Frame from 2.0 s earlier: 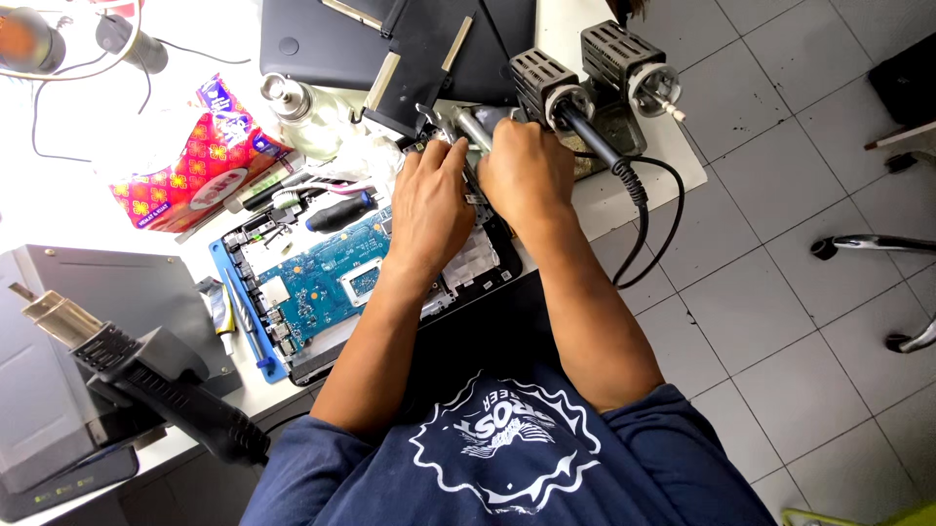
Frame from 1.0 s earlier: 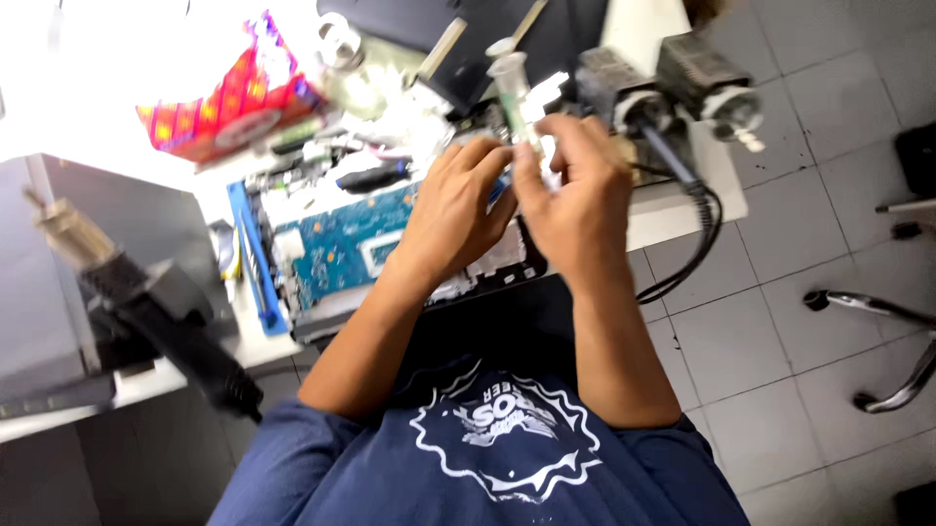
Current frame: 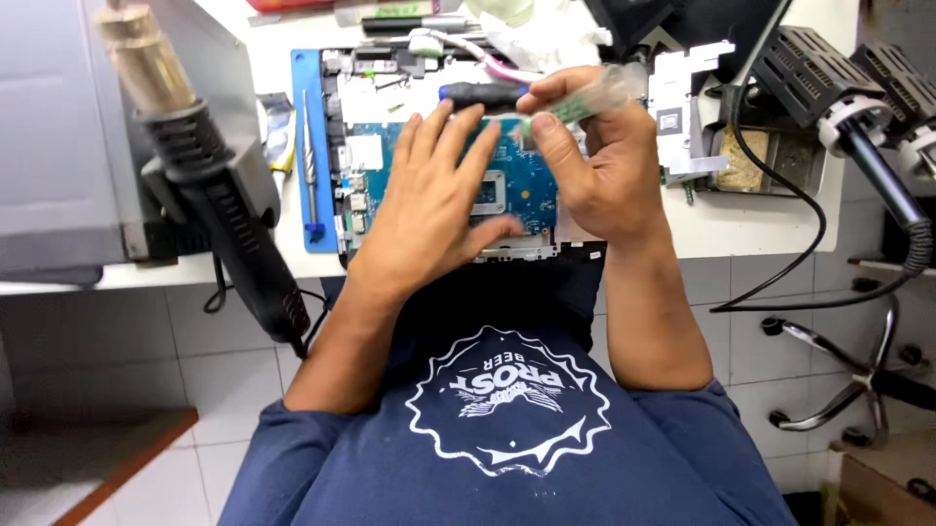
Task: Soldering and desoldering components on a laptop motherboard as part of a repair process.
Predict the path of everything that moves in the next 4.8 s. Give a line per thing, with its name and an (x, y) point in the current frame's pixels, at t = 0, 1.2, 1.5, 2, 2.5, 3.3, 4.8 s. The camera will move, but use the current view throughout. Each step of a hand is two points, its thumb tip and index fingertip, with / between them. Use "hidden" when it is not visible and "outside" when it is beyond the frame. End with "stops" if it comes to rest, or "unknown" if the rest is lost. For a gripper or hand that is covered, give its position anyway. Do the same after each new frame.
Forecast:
clear flux syringe with green label: (585, 102) (672, 124) (678, 130) (677, 124) (684, 121) (695, 119) (682, 130)
blue laptop motherboard: (453, 181) (475, 177) (474, 179) (474, 178) (469, 173) (469, 172) (474, 165)
left hand: (519, 226)/(496, 124) (528, 251)/(519, 113) (526, 251)/(520, 114) (526, 252)/(520, 112) (520, 248)/(522, 113) (522, 245)/(523, 111) (531, 235)/(518, 95)
right hand: (537, 117)/(531, 98) (796, 94)/(657, 142) (805, 93)/(668, 145) (796, 87)/(670, 141) (796, 84)/(672, 138) (814, 84)/(684, 135) (804, 104)/(677, 151)

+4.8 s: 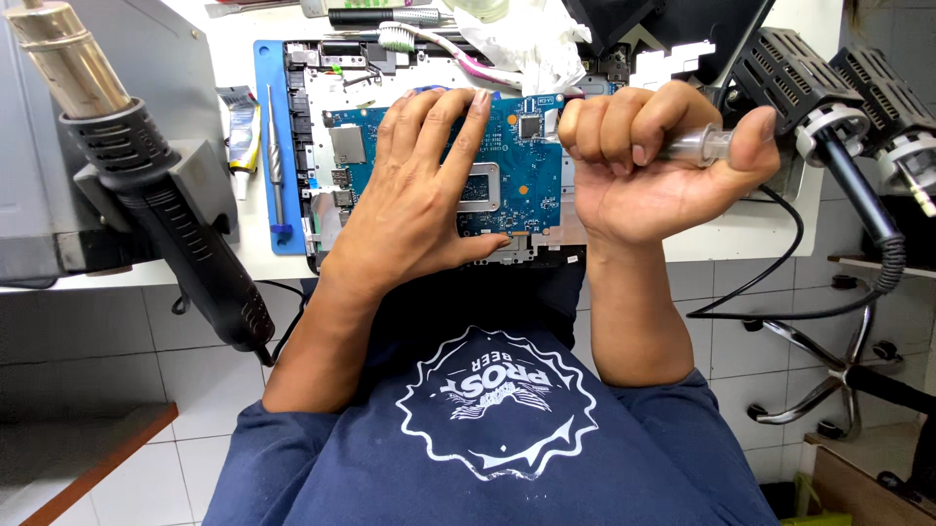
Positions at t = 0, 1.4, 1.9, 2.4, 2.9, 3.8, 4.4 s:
clear flux syringe with green label: (649, 140) (627, 135) (625, 135) (624, 137) (642, 140) (680, 110) (722, 40)
right hand: (769, 119)/(646, 161) (726, 110)/(619, 149) (725, 110)/(612, 154) (717, 116)/(609, 160) (746, 119)/(631, 162) (816, 106)/(669, 113) (870, 54)/outside

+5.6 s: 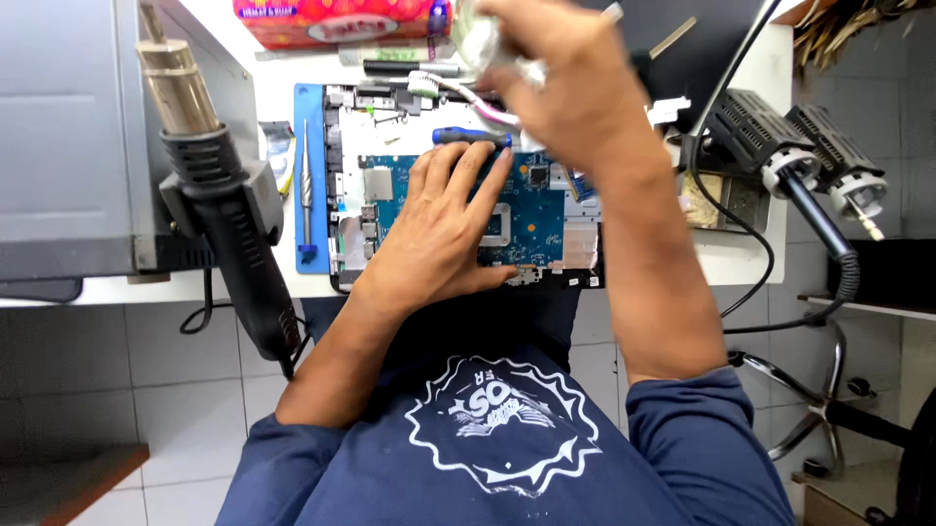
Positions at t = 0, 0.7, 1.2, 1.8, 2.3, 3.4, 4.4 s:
clear flux syringe with green label: (544, 61) (510, 78) (491, 87) stops
blue laptop motherboard: (464, 209) (466, 208) (471, 199) (532, 207) (578, 200) (451, 182) (444, 190)
black soldering iron: (810, 210) (810, 210) (810, 210) (810, 210) (794, 227) (705, 205) (646, 200)
left hand: (511, 275)/(508, 154) (509, 273)/(509, 160) (516, 263)/(515, 146) (560, 278)/(599, 169) (585, 275)/(650, 174) (502, 244)/(475, 111) (494, 249)/(479, 136)
right hand: (483, 78)/(478, 14) (567, 135)/(578, 110) (594, 166)/(585, 161) (713, 226)/(734, 229) (771, 214)/(791, 199) (753, 186)/(772, 204) (610, 165)/(600, 153)

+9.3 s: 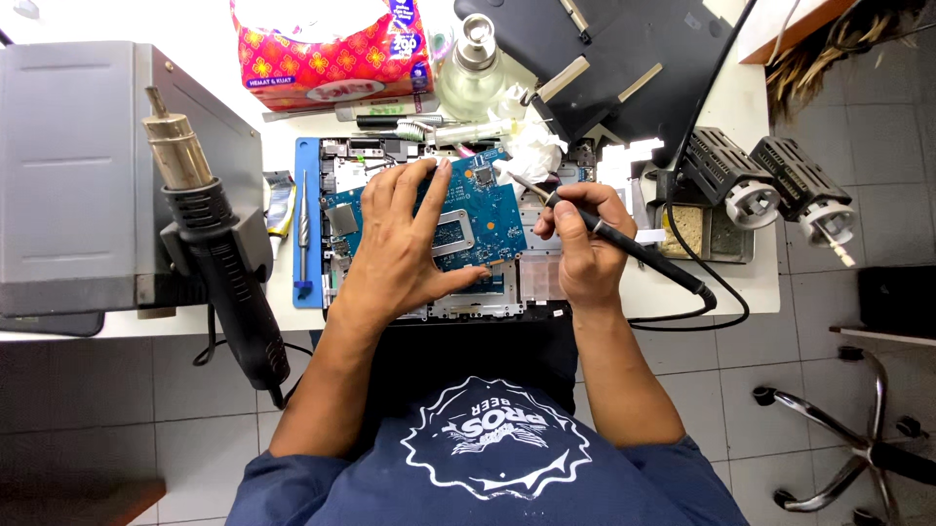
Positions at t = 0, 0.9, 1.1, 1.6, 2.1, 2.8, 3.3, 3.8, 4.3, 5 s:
black soldering iron: (600, 228) (582, 246) (582, 246) (582, 248) (582, 246) (581, 249) (584, 251) (583, 248) (578, 247) (575, 249)
left hand: (481, 271)/(451, 161) (484, 272)/(451, 164) (484, 272)/(451, 163) (484, 271)/(451, 162) (486, 271)/(451, 162) (483, 272)/(458, 174) (483, 273)/(460, 177) (486, 271)/(461, 177) (485, 268)/(457, 172) (496, 265)/(453, 170)
right hand: (562, 203)/(558, 195) (536, 210)/(539, 205) (537, 208)/(540, 204) (535, 210)/(539, 206) (541, 210)/(544, 207) (534, 212)/(536, 208) (539, 213)/(539, 208) (542, 212)/(545, 209) (540, 213)/(545, 208) (536, 220)/(546, 208)

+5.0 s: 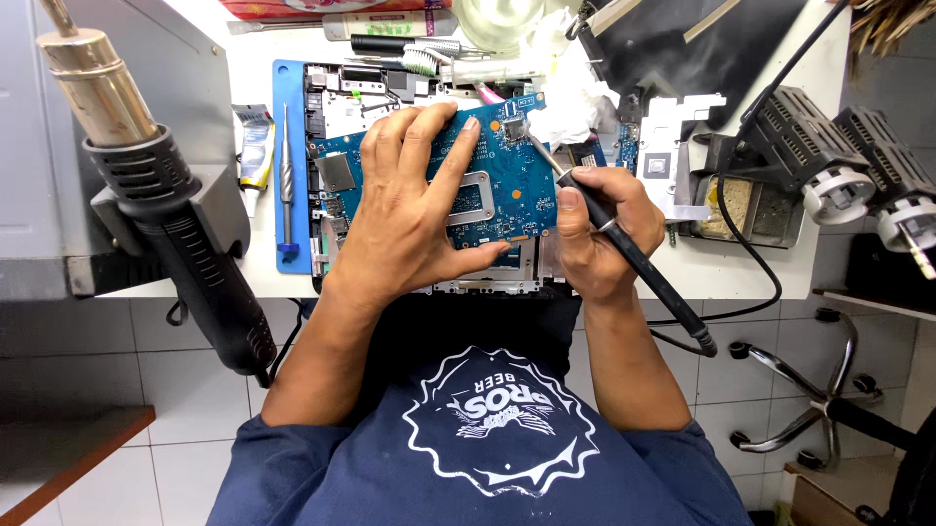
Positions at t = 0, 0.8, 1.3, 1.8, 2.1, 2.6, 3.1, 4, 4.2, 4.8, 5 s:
black soldering iron: (611, 229) (613, 236) (615, 236) (618, 239) (617, 235) (620, 234) (608, 237) (602, 243) (597, 243) (596, 242) (603, 248)
right hand: (570, 191)/(581, 176) (571, 194)/(582, 180) (573, 194)/(580, 183) (575, 195)/(583, 185) (576, 190)/(582, 178) (579, 192)/(587, 180) (571, 192)/(575, 184) (564, 195)/(567, 186) (561, 197)/(566, 188) (555, 194)/(560, 187) (570, 198)/(574, 191)

